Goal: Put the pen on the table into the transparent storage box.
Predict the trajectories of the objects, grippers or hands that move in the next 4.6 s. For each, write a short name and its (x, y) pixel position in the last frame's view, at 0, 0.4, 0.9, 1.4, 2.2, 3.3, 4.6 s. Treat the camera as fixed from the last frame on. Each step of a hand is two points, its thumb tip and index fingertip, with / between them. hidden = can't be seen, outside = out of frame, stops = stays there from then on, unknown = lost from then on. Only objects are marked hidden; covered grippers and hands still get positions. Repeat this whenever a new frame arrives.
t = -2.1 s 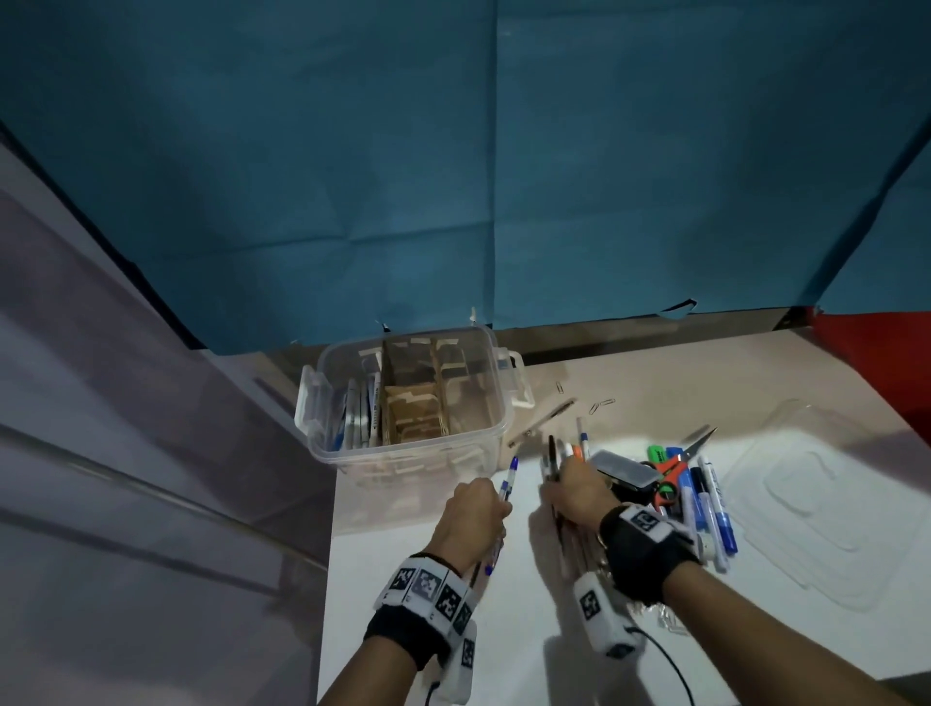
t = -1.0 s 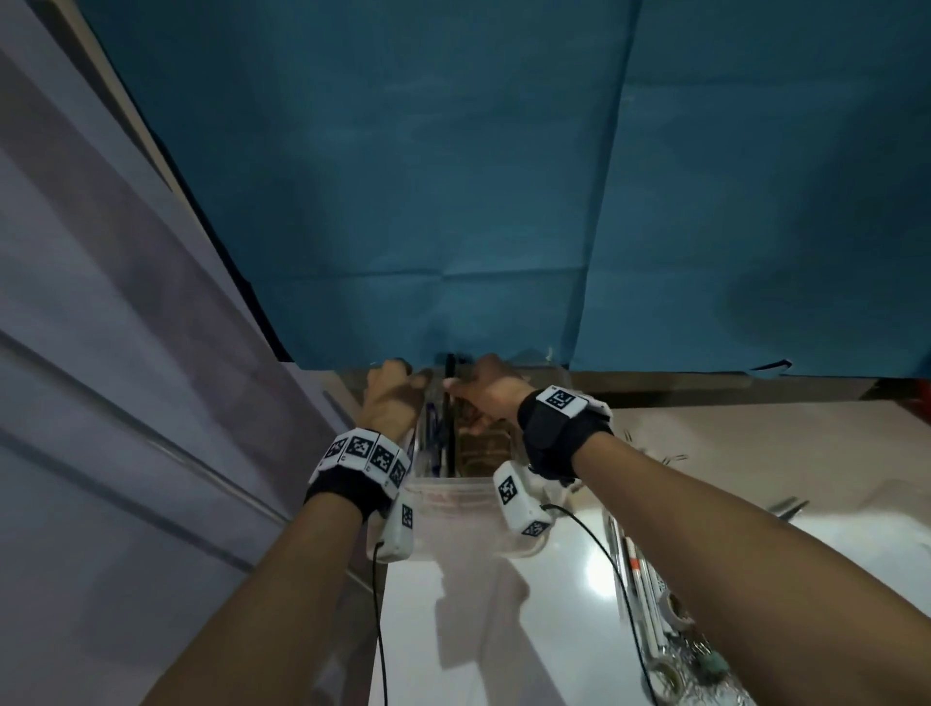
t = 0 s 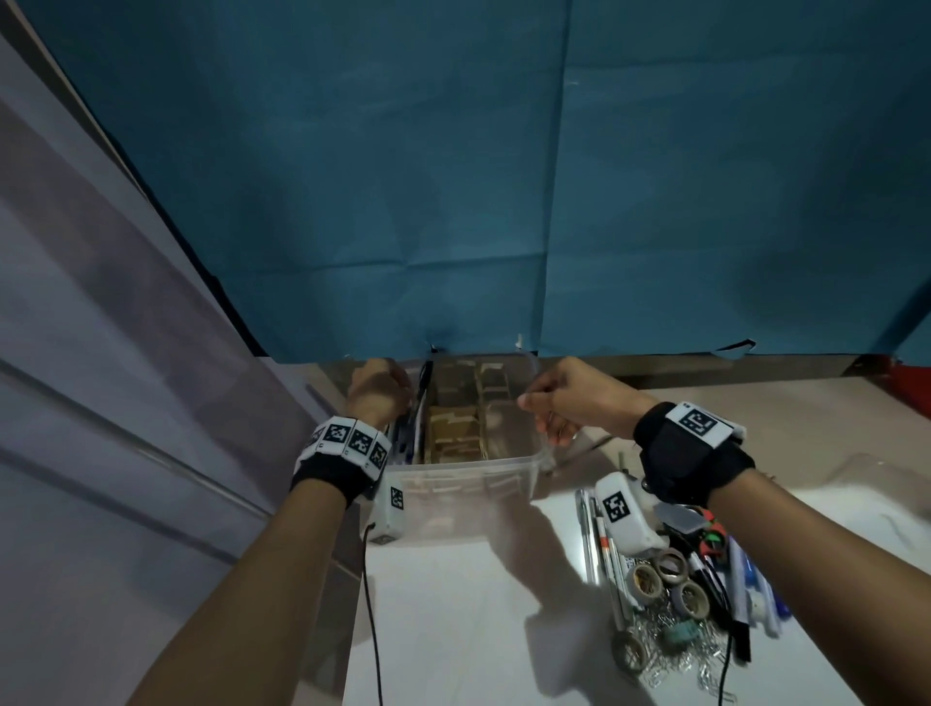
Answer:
white pen: hidden hidden hidden (595, 496) (634, 491) (427, 380) (400, 414)
salmon-orange pen: hidden hidden hidden (596, 573) (596, 573) hidden (581, 526)
left hand: (404, 405)/(415, 397) (447, 377)/(450, 374) (589, 544)/(579, 549) (554, 534)/(547, 544) (577, 536)/(564, 530) (375, 400)/(386, 390) (584, 542)/(573, 537)
right hand: (522, 400)/(532, 418) (576, 411)/(586, 433) (617, 545)/(616, 549) (602, 526)/(618, 537) (618, 508)/(631, 526) (415, 409)/(420, 419) (615, 534)/(606, 537)

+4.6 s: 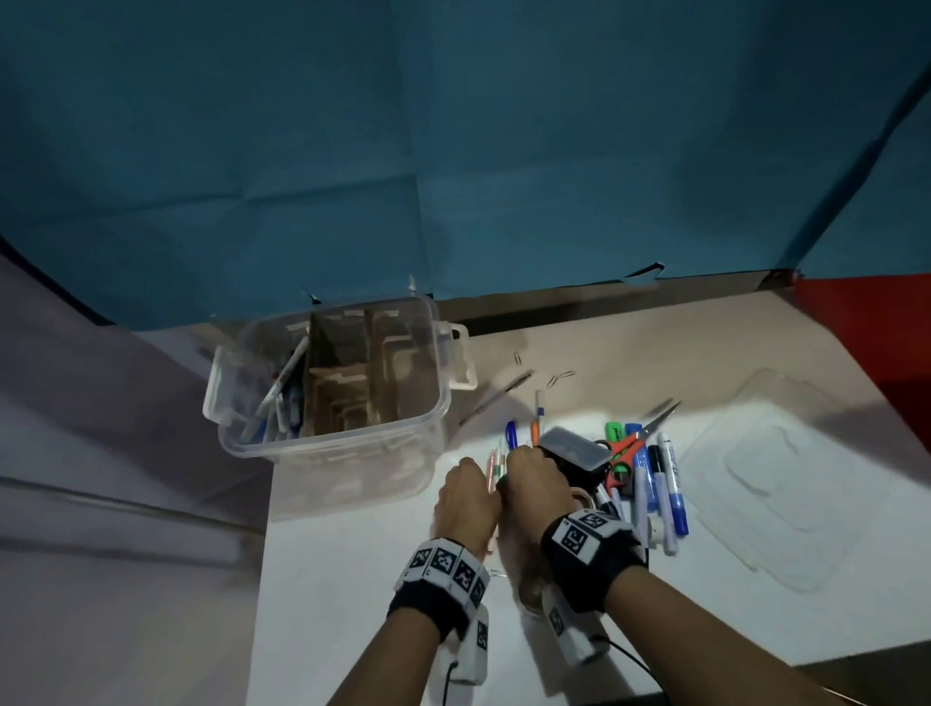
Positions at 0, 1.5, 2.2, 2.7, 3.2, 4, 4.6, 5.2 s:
salmon-orange pen: (492, 473) (454, 477) (460, 441) (247, 351) (260, 364) (282, 385) stops
blue-capped ballpoint pen: (512, 440) (508, 436) (496, 363) (280, 347) (290, 397) hidden hidden hidden
white pen with blue band: (540, 409) (540, 409) hidden hidden hidden hidden (584, 382) (636, 401)
orange and black pen: (535, 432) (535, 432) (535, 432) (535, 432) (535, 432) (535, 432) (535, 432) (516, 461)
slim silver pen: (496, 397) (496, 397) hidden hidden hidden hidden (512, 427) (506, 432)
left hand: (493, 490)/(483, 485) (430, 482)/(435, 480) (454, 463)/(449, 449) (248, 362)/(253, 361) (273, 355)/(283, 360) (489, 414)/(494, 398) (510, 451)/(485, 435) (512, 467)/(504, 471)
right hand: (523, 478)/(515, 483) (507, 459)/(521, 467) (493, 374)/(498, 390) (277, 358)/(285, 371) (345, 332)/(367, 350) (536, 403)/(539, 385) (597, 347)/(595, 362) (648, 424)/(654, 425)

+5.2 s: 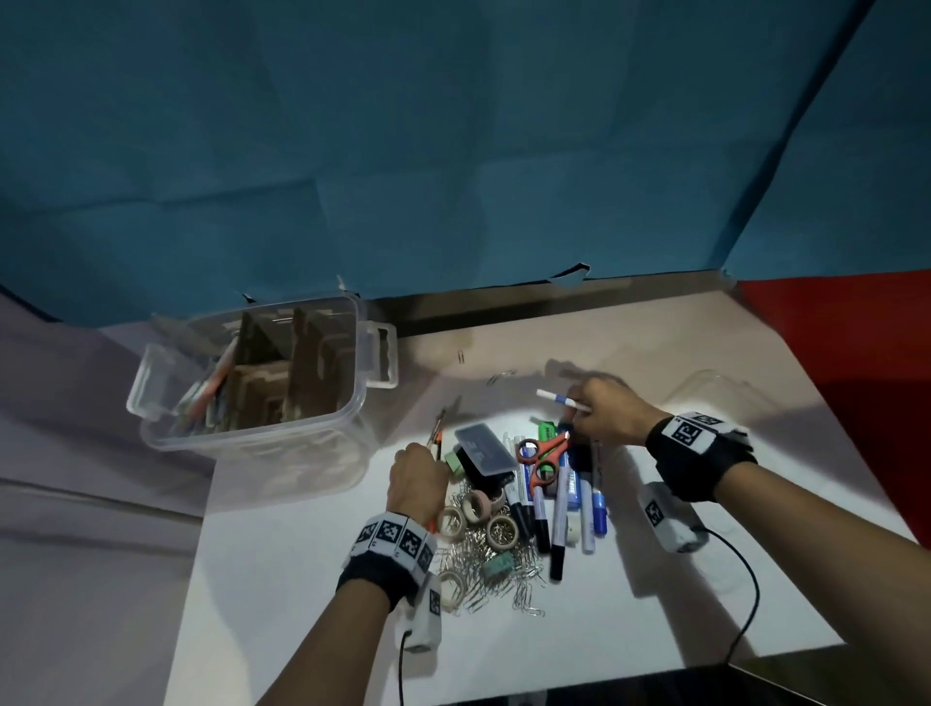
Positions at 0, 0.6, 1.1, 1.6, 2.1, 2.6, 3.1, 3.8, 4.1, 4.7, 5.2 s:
white pen with blue band: (564, 400) (592, 441) (590, 452) (585, 463) (484, 314) (308, 312) (233, 342) (193, 390) hidden hidden hidden
orange and black pen: (436, 459) (470, 404) (446, 450) (427, 481) (303, 379) (159, 372) (213, 391) hidden hidden hidden hidden
slim silver pen: (436, 429) (470, 398) (430, 427) (407, 444) (289, 364) (143, 339) (172, 340) hidden hidden hidden hidden
blue and white marker: (598, 495) (598, 495) (597, 502) (595, 507) (487, 360) hidden hidden hidden hidden hidden hidden
white marker with black cap: (586, 502) (586, 502) (586, 502) (586, 502) hidden hidden hidden hidden hidden hidden (570, 489)
left hand: (439, 464)/(430, 468) (471, 417)/(467, 426) (440, 439)/(447, 437) (417, 473)/(428, 472) (291, 372)/(304, 375) (157, 365)/(163, 369) (165, 376)/(174, 369) (177, 378)/(186, 373) (188, 379)/(206, 379) (465, 491)/(470, 500) (498, 499)/(502, 497)
right hand: (571, 424)/(577, 425) (599, 460)/(610, 448) (592, 468)/(608, 469) (592, 486)/(604, 490) (476, 344)/(491, 360) (299, 324)/(318, 331) (215, 328)/(232, 355) (207, 372)/(225, 384) (246, 352)/(263, 368) (552, 510)/(560, 513) (560, 496)/(581, 502)

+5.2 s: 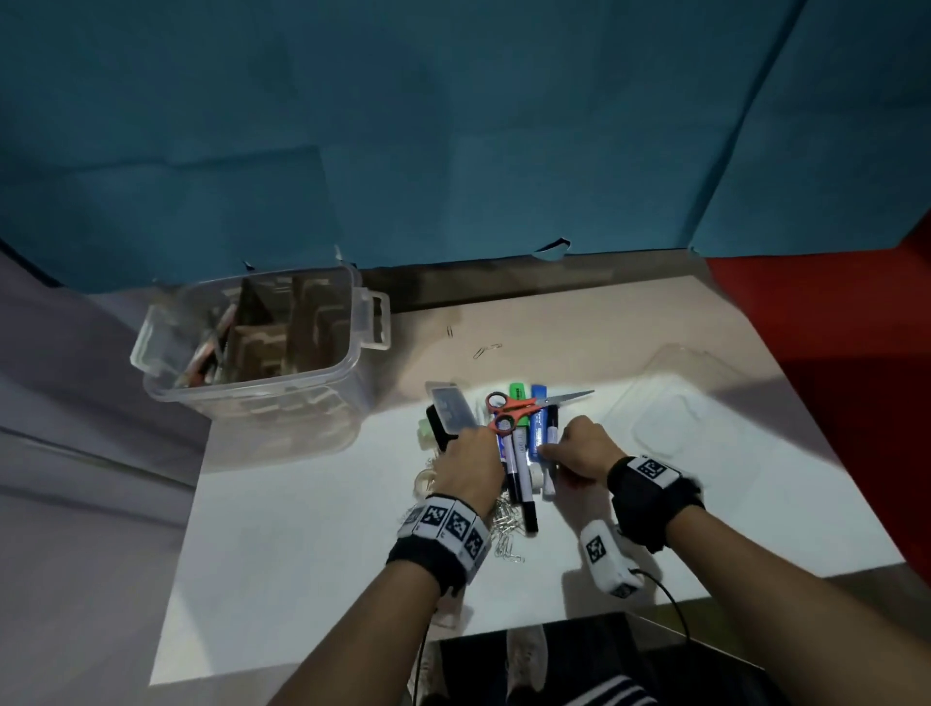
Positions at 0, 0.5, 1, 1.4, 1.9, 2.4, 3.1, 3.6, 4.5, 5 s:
white marker with black cap: (550, 448) (555, 428) (556, 432) (607, 398) (563, 361) (331, 275) hidden hidden hidden hidden
white marker with black cap: (525, 483) (525, 483) (542, 484) (586, 449) (551, 373) (307, 302) hidden hidden hidden hidden
white marker with black cap: (511, 469) (511, 469) (524, 430) (534, 437) (497, 410) hidden hidden hidden hidden hidden
green utility knife: (518, 393) (518, 393) (518, 393) (518, 393) (518, 393) (518, 393) (518, 393) (518, 393) (406, 410) (445, 424)
blue utility knife: (538, 422) (538, 422) (538, 422) (538, 422) (538, 422) (538, 422) (538, 422) (538, 422) (531, 398) (493, 411)
orange-handled scissors: (521, 409) (521, 409) (521, 409) (521, 409) (521, 409) (521, 409) (521, 409) (547, 368) (564, 364) (564, 364)
left hand: (482, 454)/(486, 453) (506, 427)/(485, 439) (527, 459)/(506, 444) (516, 452)/(514, 441) (491, 433)/(471, 443) (286, 303)/(297, 315) (463, 315)/(470, 321) (505, 418)/(511, 419) (419, 423)/(411, 409) (452, 443)/(450, 437)
right hand: (541, 453)/(560, 458) (559, 451)/(566, 448) (544, 450)/(552, 461) (597, 419)/(598, 432) (552, 360)/(549, 362) (317, 290)/(324, 296) (525, 360)/(523, 366) (583, 388)/(582, 392) (509, 399)/(526, 407) (486, 425)/(501, 422)

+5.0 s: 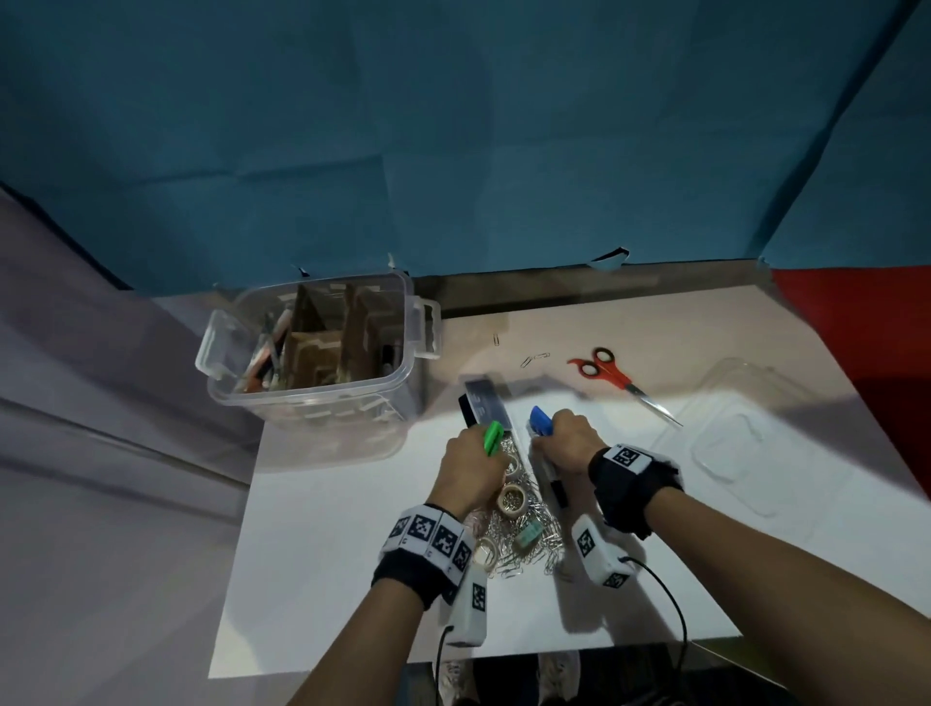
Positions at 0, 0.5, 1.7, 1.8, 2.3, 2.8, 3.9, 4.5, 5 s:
slim white marker with black cap: (554, 480) (574, 456) hidden hidden hidden hidden hidden hidden hidden
slim white pen: hidden hidden (332, 325) (326, 323) (278, 312) hidden hidden hidden hidden
green utility knife: (493, 435) (528, 432) (316, 309) (308, 309) (220, 311) (296, 304) hidden hidden hidden
blue utility knife: (543, 424) (569, 401) (387, 279) (380, 316) (377, 336) (374, 356) stops
orange-handled scissors: (617, 378) (617, 378) (617, 378) (617, 378) (617, 378) hidden (608, 370) (592, 400) (590, 403)
small clear plastic case: (486, 402) (486, 402) (486, 402) (486, 402) (486, 402) (486, 402) (486, 402) (490, 406) (511, 359)
left hand: (502, 456)/(500, 450) (521, 448)/(515, 448) (323, 325)/(325, 334) (317, 324)/(319, 336) (235, 317)/(243, 326) (292, 327)/(298, 327) (484, 394)/(496, 416) (490, 409)/(481, 428) (508, 371)/(505, 378)
right hand: (535, 438)/(549, 435) (552, 419)/(562, 422) (382, 292)/(391, 297) (377, 286)/(389, 283) (251, 288)/(261, 307) (323, 265)/(340, 283) (621, 380)/(627, 370) (613, 412)/(598, 399) (614, 426)/(612, 418)

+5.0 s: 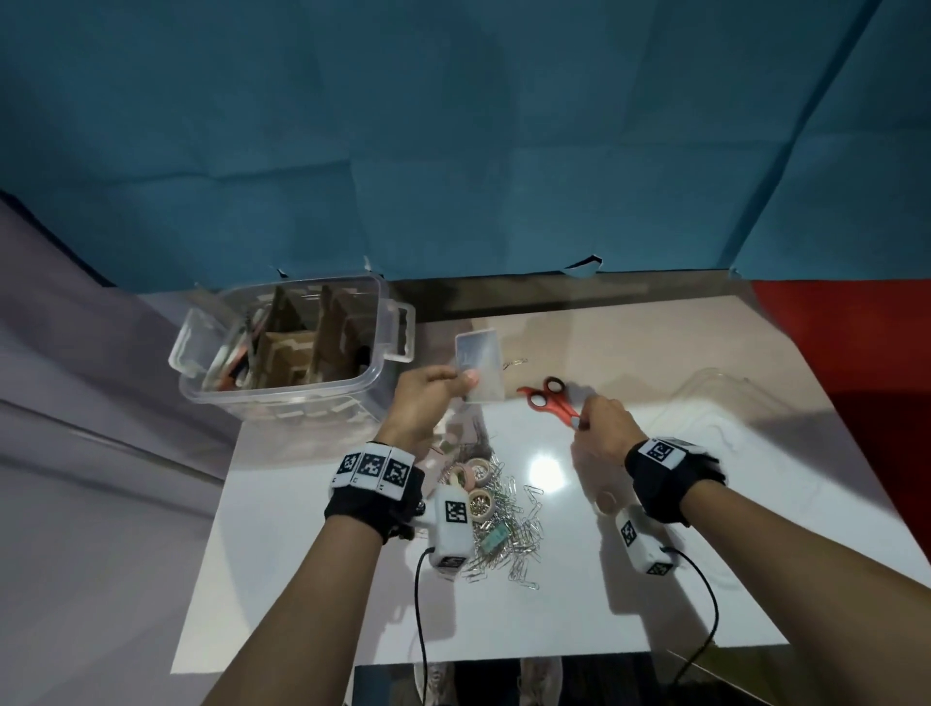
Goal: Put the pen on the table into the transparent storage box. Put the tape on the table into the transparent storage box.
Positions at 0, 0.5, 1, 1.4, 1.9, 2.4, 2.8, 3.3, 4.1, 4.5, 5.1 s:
orange-handled scissors: (563, 409) (443, 278) (307, 216) (295, 242) (283, 352) (299, 359) (288, 368) (280, 363) stops
small clear plastic case: (479, 364) (307, 291) (258, 327) hidden hidden hidden hidden hidden hidden hidden hidden
small black stapler: hidden hidden (233, 319) (286, 354) hidden hidden hidden hidden hidden hidden hidden
beige tape roll: (438, 503) (438, 503) (438, 503) (438, 503) (438, 503) (438, 503) (438, 503) (438, 503) (440, 502) (434, 482) (434, 456)
left hand: (475, 376)/(472, 382) (312, 314)/(283, 255) (264, 336)/(249, 334) (295, 372)/(276, 338) (223, 361)/(237, 349) (246, 354)/(259, 341) (217, 380)/(231, 374) (327, 499)/(337, 489) (439, 517)/(444, 492) (440, 490)/(436, 489) (428, 467)/(419, 462)
right hand: (585, 433)/(584, 425) (453, 323)/(451, 291) (271, 231)/(283, 248) (265, 272)/(280, 269) (272, 350)/(276, 340) (291, 345)/(289, 341) (283, 348)/(262, 344) (363, 460)/(373, 462) (474, 505)/(475, 495) (463, 527)/(476, 509) (451, 490)/(454, 472)

